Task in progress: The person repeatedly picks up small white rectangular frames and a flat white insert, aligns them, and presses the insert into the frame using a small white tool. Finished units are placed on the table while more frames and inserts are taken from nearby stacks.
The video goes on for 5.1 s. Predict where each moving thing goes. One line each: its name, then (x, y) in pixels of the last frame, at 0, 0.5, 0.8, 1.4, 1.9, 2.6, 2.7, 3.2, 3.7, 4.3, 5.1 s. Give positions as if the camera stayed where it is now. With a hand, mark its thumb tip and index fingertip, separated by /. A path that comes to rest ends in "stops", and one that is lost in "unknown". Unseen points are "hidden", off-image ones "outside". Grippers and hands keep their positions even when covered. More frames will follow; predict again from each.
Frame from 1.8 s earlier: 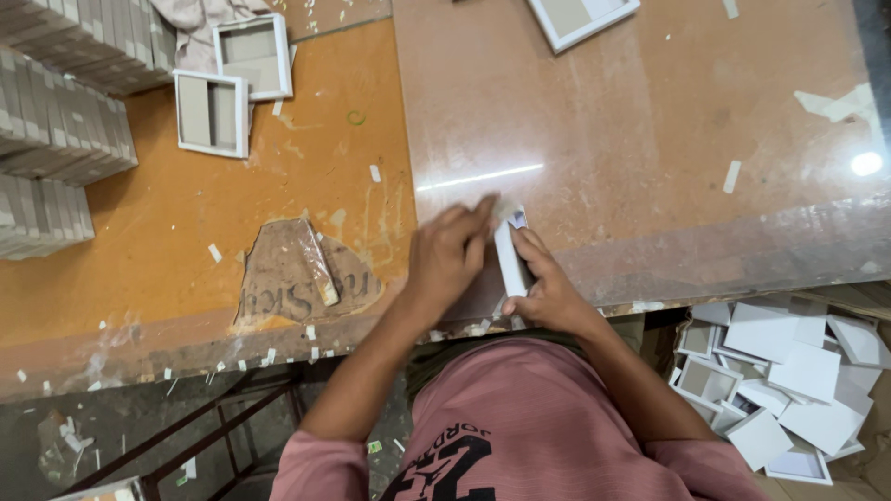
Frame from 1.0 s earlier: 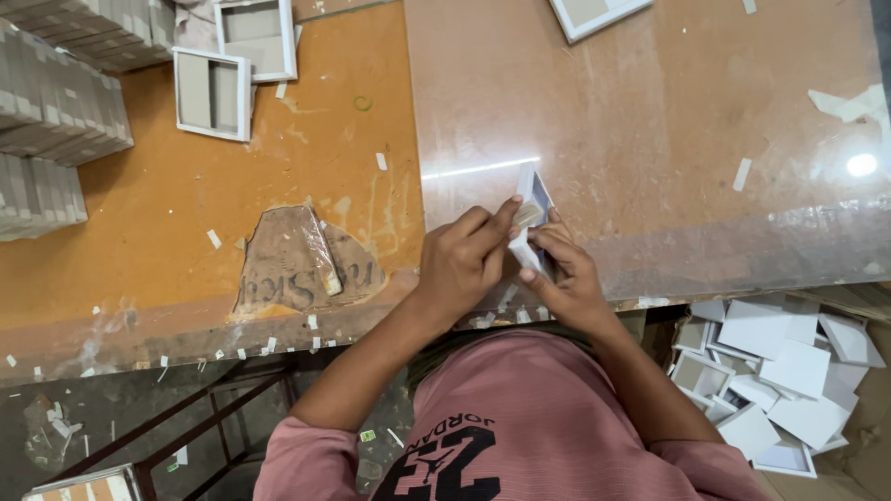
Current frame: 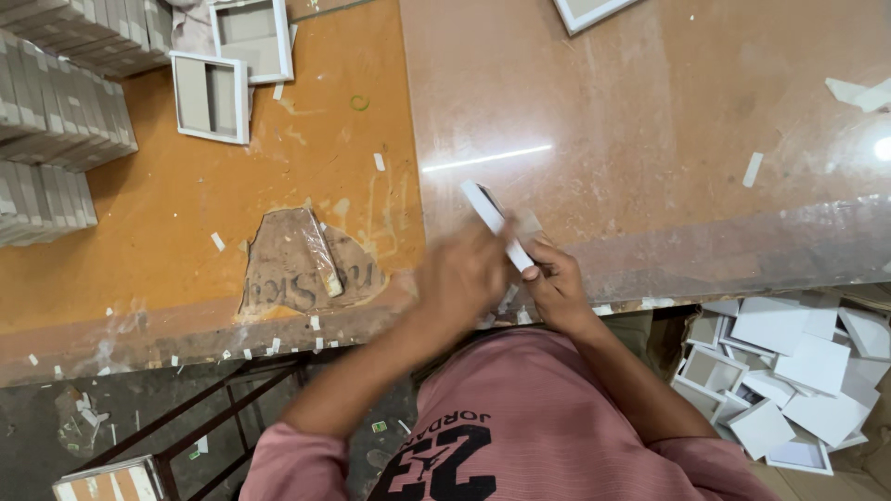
small flat off-white pressing tool: (521, 227) (472, 185) (538, 269) (528, 168) (563, 234) (556, 258) (525, 264) (474, 183) (533, 182) (519, 122) (520, 213)
white square box frame with grey insert: (498, 227) (515, 207) (513, 227) (559, 205) (533, 193) (522, 208) (520, 207) (579, 156) (571, 169) (564, 162) (597, 200)
left hand: (492, 249)/(513, 213) (448, 210)/(462, 196) (505, 263)/(529, 242) (508, 184)/(522, 162) (555, 232)/(562, 216) (533, 270)/(548, 257) (508, 275)/(520, 266) (495, 184)/(475, 170) (551, 200)/(521, 178) (537, 127)/(520, 132) (551, 202)/(545, 208)
right hand: (526, 273)/(512, 244) (526, 279)/(520, 244) (527, 282)/(510, 255) (546, 280)/(589, 186) (549, 252)/(587, 182) (554, 269)/(563, 191) (549, 261)/(561, 192) (646, 171)/(667, 153) (558, 213)/(606, 164) (561, 149)/(576, 104) (562, 243)/(653, 203)

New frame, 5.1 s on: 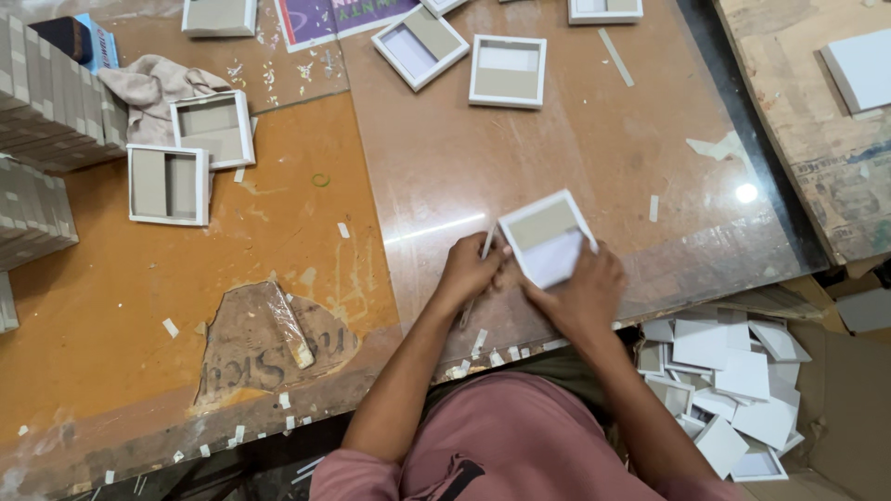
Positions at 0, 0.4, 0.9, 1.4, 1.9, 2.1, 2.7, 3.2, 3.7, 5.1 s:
small flat off-white pressing tool: (482, 264) (471, 279) (455, 288) (533, 280) (508, 262) (505, 224) (492, 232) (484, 223) (476, 240) (467, 233)
white square box frame with grey insert: (548, 239) (768, 397) (760, 402) (752, 407) stops
white square box frame with grey insert: (507, 71) (507, 71) (504, 87) (512, 236) (518, 259) (526, 262) (493, 256) (498, 267) (487, 255) (495, 266)
left hand: (506, 251)/(502, 257) (487, 242)/(494, 247) (449, 258)/(459, 248) (515, 290)/(540, 251) (488, 276)/(504, 258) (499, 252)/(512, 209) (486, 249)/(495, 213) (474, 226)/(473, 219) (474, 257)/(475, 244) (474, 239)/(463, 251)
right hand: (523, 285)/(588, 241) (657, 316)/(739, 303) (462, 125)/(486, 92) (545, 284)/(507, 241) (531, 287)/(507, 244) (519, 283)/(504, 257) (513, 291)/(496, 266) (505, 304)/(495, 275) (518, 301)/(485, 274) (515, 293)/(494, 263)

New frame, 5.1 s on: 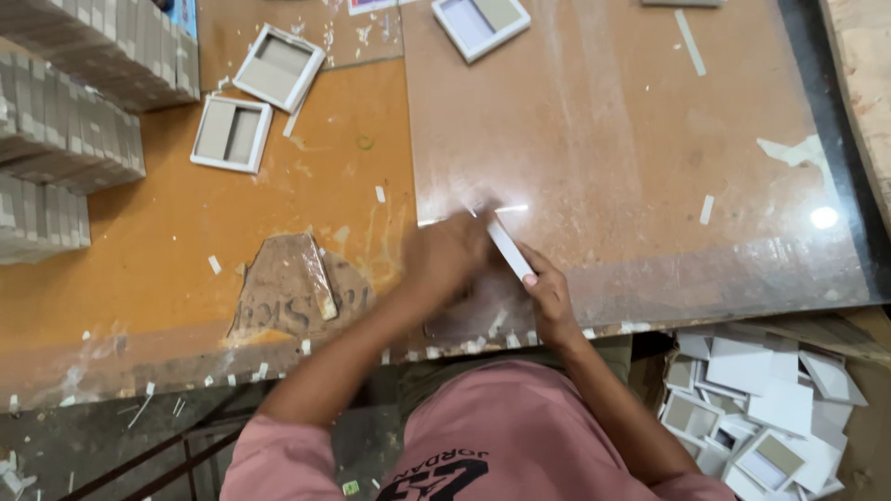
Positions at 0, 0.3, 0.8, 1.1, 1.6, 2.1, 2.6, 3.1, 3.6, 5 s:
small flat off-white pressing tool: (484, 212) (511, 238) (466, 175) (477, 195) (451, 180) (485, 170) (472, 261) (427, 263) (432, 237) (437, 207)
white square box frame with grey insert: (510, 250) (518, 268) (518, 264) (511, 193) (514, 184) (504, 216) (504, 215) (753, 324) hidden hidden
white square box frame with grey insert: (480, 19) (480, 19) (480, 19) (480, 19) (480, 19) (480, 19) (480, 19) (480, 19) (483, 172) (482, 212)
left hand: (490, 219)/(478, 231) (496, 249)/(498, 233) (473, 204)/(472, 172) (506, 186)/(520, 172) (510, 157)/(514, 148) (480, 191)/(486, 174) (499, 275)/(509, 263) (448, 271)/(456, 253) (432, 245)/(433, 223) (459, 208)/(450, 181)
right hand: (528, 283)/(513, 249) (507, 303)/(513, 244) (539, 268)/(523, 241) (514, 279)/(581, 209) (497, 239)/(552, 164) (499, 267)/(533, 178) (515, 276)/(528, 199) (573, 170)/(603, 119) (491, 200)/(488, 186) (504, 264)/(489, 239)

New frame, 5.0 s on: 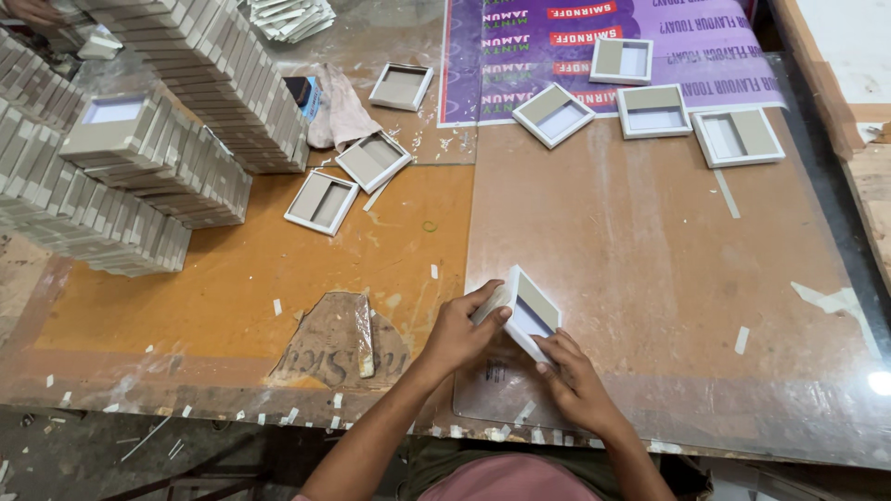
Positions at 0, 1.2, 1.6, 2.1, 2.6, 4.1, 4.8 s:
small flat off-white pressing tool: (490, 303) (471, 336) (473, 333) (474, 332) (475, 330) (505, 333) (520, 373)
white square box frame with grey insert: (530, 315) (531, 319) (529, 309) (528, 311) (530, 311) (540, 320) (559, 338)
left hand: (511, 308)/(505, 283) (493, 321)/(489, 331) (492, 313)/(490, 322) (492, 313)/(491, 322) (494, 312)/(492, 321) (510, 340)/(498, 338) (521, 367)/(515, 360)
right hand: (541, 368)/(530, 342) (490, 393)/(504, 346) (505, 373)/(518, 333) (506, 372)/(519, 332) (508, 372)/(521, 332) (520, 369)/(533, 341) (536, 366)/(540, 347)

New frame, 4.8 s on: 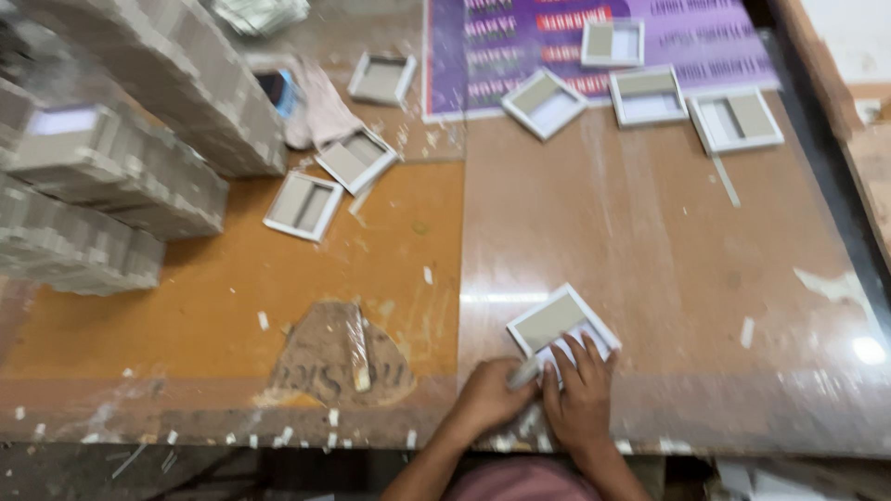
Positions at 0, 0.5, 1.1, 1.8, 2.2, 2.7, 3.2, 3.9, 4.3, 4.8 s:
small flat off-white pressing tool: (523, 373) (532, 367) (540, 375) (496, 365) (531, 440) (508, 361) (488, 440) (492, 408) (478, 392) (567, 353)
white square box frame with grey insert: (562, 335) (596, 365) (595, 374) (561, 389) (565, 393) (568, 401) (580, 403) (557, 422) (565, 407) (577, 409)
left hand: (524, 368)/(517, 360) (521, 380)/(531, 352) (527, 401)/(547, 365) (516, 365)/(528, 345) (527, 449)/(550, 420) (535, 362)/(549, 356) (500, 450)/(529, 442) (484, 422)/(517, 410) (475, 398)/(483, 380) (550, 386)/(578, 350)
right hand: (540, 365)/(543, 345) (565, 395)/(584, 367) (589, 406)/(592, 376) (569, 453)/(579, 388) (559, 451)/(567, 384) (556, 457)/(578, 405) (575, 471)/(578, 399) (575, 484)/(561, 414) (524, 459)/(540, 395) (577, 458)/(569, 389)

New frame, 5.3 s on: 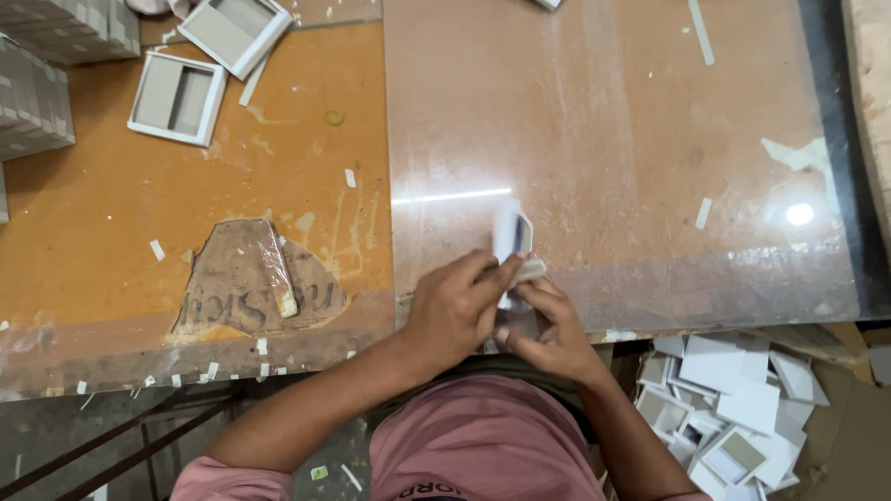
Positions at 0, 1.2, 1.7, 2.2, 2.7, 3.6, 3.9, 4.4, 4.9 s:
small flat off-white pressing tool: (523, 271) (497, 276) (500, 290) (502, 319) (478, 242) (492, 287) (498, 182) (470, 280) (396, 285)
white square box frame with grey insert: (512, 257) (512, 264) (508, 274) (486, 266) (506, 282) (505, 234) (513, 237) (495, 241) (810, 376)
left hand: (484, 278)/(511, 249) (505, 301)/(518, 274) (523, 251)/(550, 234) (512, 312)/(541, 304) (485, 237)/(502, 206) (487, 297)/(502, 276) (485, 219)/(491, 193) (487, 301)/(509, 288) (416, 292)/(426, 268)
right hand: (503, 333)/(503, 282) (518, 318)/(504, 300) (528, 318)/(510, 285) (512, 316)/(500, 281) (540, 327)/(507, 300) (505, 298)/(565, 215) (506, 301)/(567, 215) (507, 304)/(552, 218) (744, 353)/(829, 338)

